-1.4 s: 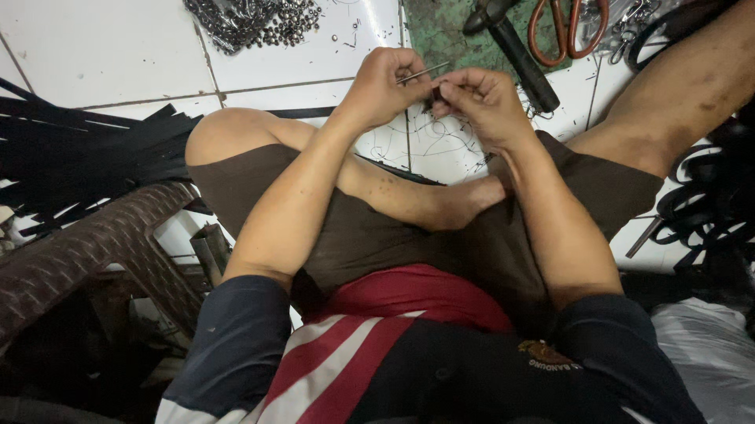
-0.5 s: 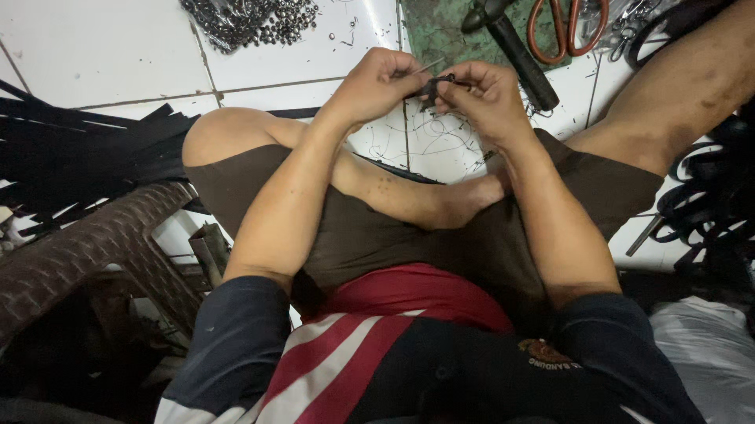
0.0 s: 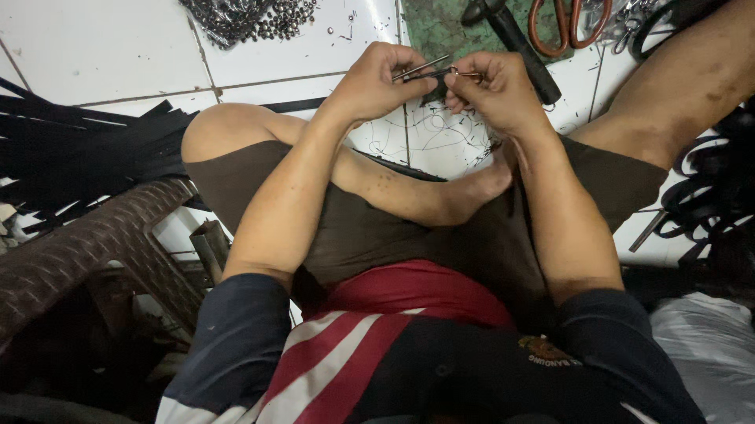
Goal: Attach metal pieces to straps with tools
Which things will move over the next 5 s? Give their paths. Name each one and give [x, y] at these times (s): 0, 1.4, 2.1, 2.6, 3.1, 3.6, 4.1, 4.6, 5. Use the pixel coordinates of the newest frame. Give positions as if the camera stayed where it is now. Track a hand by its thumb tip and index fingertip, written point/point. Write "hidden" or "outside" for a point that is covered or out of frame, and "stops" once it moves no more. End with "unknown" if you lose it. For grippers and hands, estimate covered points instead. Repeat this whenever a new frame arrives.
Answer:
thin metal punch: [422, 66] [415, 40] [406, 42] [142, 71] [405, 48] [423, 48] [428, 47] stops
black strap: [297, 105] [300, 102] [293, 102] [309, 68] [331, 66] [345, 67] [349, 66] stops
silver snap hook: [462, 73] [453, 58] [443, 53] [442, 50] [442, 53] [442, 52] [446, 58] stops
left hand: [435, 81]/[431, 85] [424, 56]/[412, 52] [417, 59]/[396, 53] [173, 78]/[147, 85] [430, 72]/[407, 57] [426, 56]/[423, 54] [427, 55]/[424, 51] [421, 55]/[425, 53] [427, 57]/[429, 56]
right hand: [445, 77]/[448, 81] [439, 56]/[448, 65] [438, 56]/[445, 54] [437, 56]/[449, 51] [440, 55]/[449, 56] [439, 57]/[448, 58] [454, 58]/[452, 54] [445, 59]/[449, 55] [445, 57]/[451, 55]

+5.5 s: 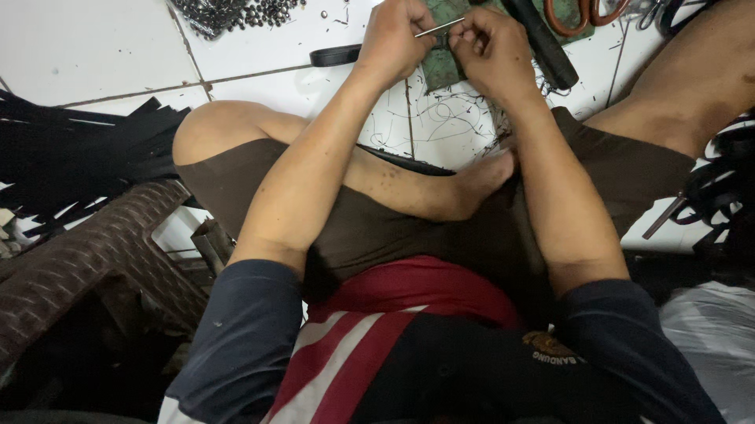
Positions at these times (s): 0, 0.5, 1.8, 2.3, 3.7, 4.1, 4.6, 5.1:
thin metal punch: [439, 27] [435, 37] [399, 20] [420, 15] [425, 38] [437, 43] stops
black strap: [348, 54] [347, 56] [396, 47] [353, 56] [365, 59] stops
black hammer: [537, 31] [537, 31] [537, 31] [537, 31] [536, 29] [526, 10] [482, 58] [563, 24]
left hand: [430, 40]/[428, 36] [427, 53]/[433, 37] [400, 30]/[405, 29] [433, 29]/[429, 28] [434, 44]/[435, 47] [436, 50]/[440, 45] [430, 57]/[445, 40] [435, 52]/[445, 36]
right hand: [455, 37]/[454, 38] [453, 43]/[454, 37] [445, 43]/[454, 38] [448, 44]/[456, 39] [508, 17]/[511, 5] [520, 22]/outside [490, 83]/[491, 54] [525, 11]/outside

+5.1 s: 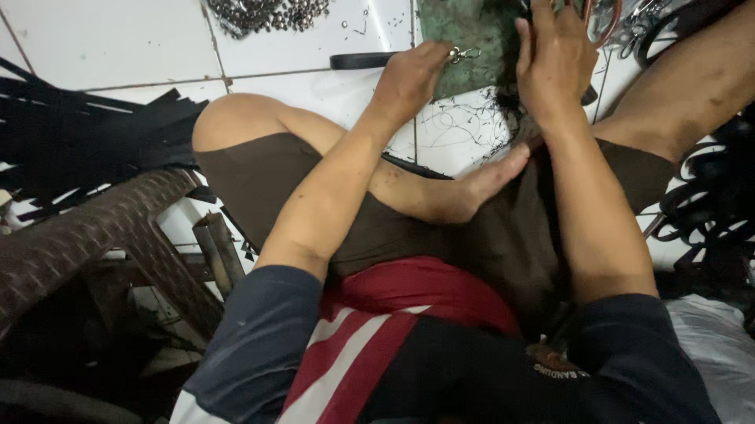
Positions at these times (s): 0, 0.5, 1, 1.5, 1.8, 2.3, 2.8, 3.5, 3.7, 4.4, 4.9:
thin metal punch: [448, 52] [424, 24] [429, 47] [419, 59] [360, 60] hidden hidden [169, 94] [169, 92] [80, 96] [322, 109]
black strap: [376, 60] [363, 67] [356, 84] [437, 65] [400, 14] hidden hidden hidden hidden hidden hidden
silver snap hook: [466, 53] [462, 58] [469, 56] [471, 52] outside hidden hidden hidden hidden hidden hidden
black hammer: [557, 41] [534, 43] stops
black strap: hidden hidden hidden hidden hidden hidden hidden hidden hidden [81, 174] [198, 152]
silver snap hook: hidden hidden hidden hidden [472, 47] [468, 49] [460, 46] [467, 43] [470, 41] [480, 35] [459, 77]
left hand: [442, 63]/[452, 49] [428, 30]/[432, 39] [428, 57]/[415, 58] [419, 73]/[403, 79] [380, 62]/[366, 72] outside [153, 115]/[153, 98] [172, 109]/[163, 102] [168, 112]/[170, 105] [98, 94]/[94, 88] [334, 119]/[330, 118]
right hand: [525, 25]/outside [459, 57]/[452, 56] [460, 63]/[459, 47] [475, 58]/[477, 51] [476, 56]/[483, 49] [475, 53]/[479, 41] [469, 53]/[478, 43] [468, 57]/[481, 38] [468, 56]/[481, 40] [481, 44]/[479, 22] [468, 63]/[454, 54]

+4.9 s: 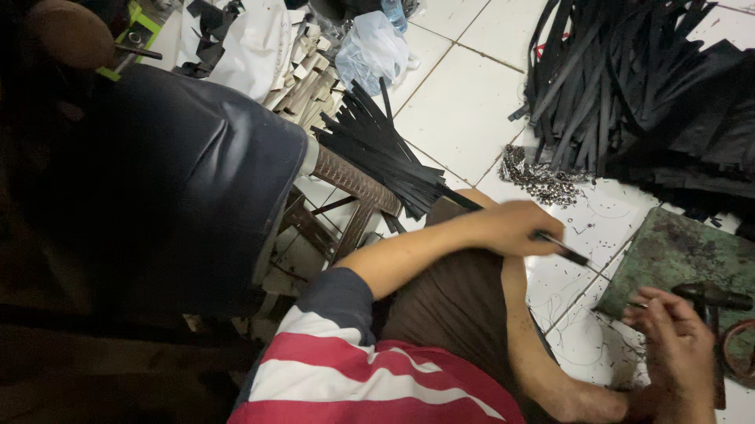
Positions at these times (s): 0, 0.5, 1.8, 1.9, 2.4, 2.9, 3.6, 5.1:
thin metal punch: [554, 241] [590, 271] [618, 291] [620, 290] [621, 292] [637, 305] [631, 288] [641, 291]
black strap: [470, 205] [496, 220] [516, 226] [527, 229] [524, 225] [517, 220] [503, 227] [511, 231]
silver snap hook: [638, 306] [631, 328] [637, 324] [663, 327] [644, 314] [657, 319] [654, 312] [655, 309]
left hand: [559, 250]/[551, 249] [594, 284]/[581, 280] [629, 304]/[629, 302] [627, 303]/[625, 302] [623, 301]/[632, 300] [616, 306]/[639, 295] [639, 304]/[649, 299] [650, 304]/[636, 303]
right hand: [653, 303]/[644, 292] [638, 314]/[631, 319] [651, 320]/[645, 317] [675, 327]/[671, 319] [652, 318]/[658, 311] [667, 314]/[682, 317] [660, 320]/[665, 305] [667, 315]/[667, 322]

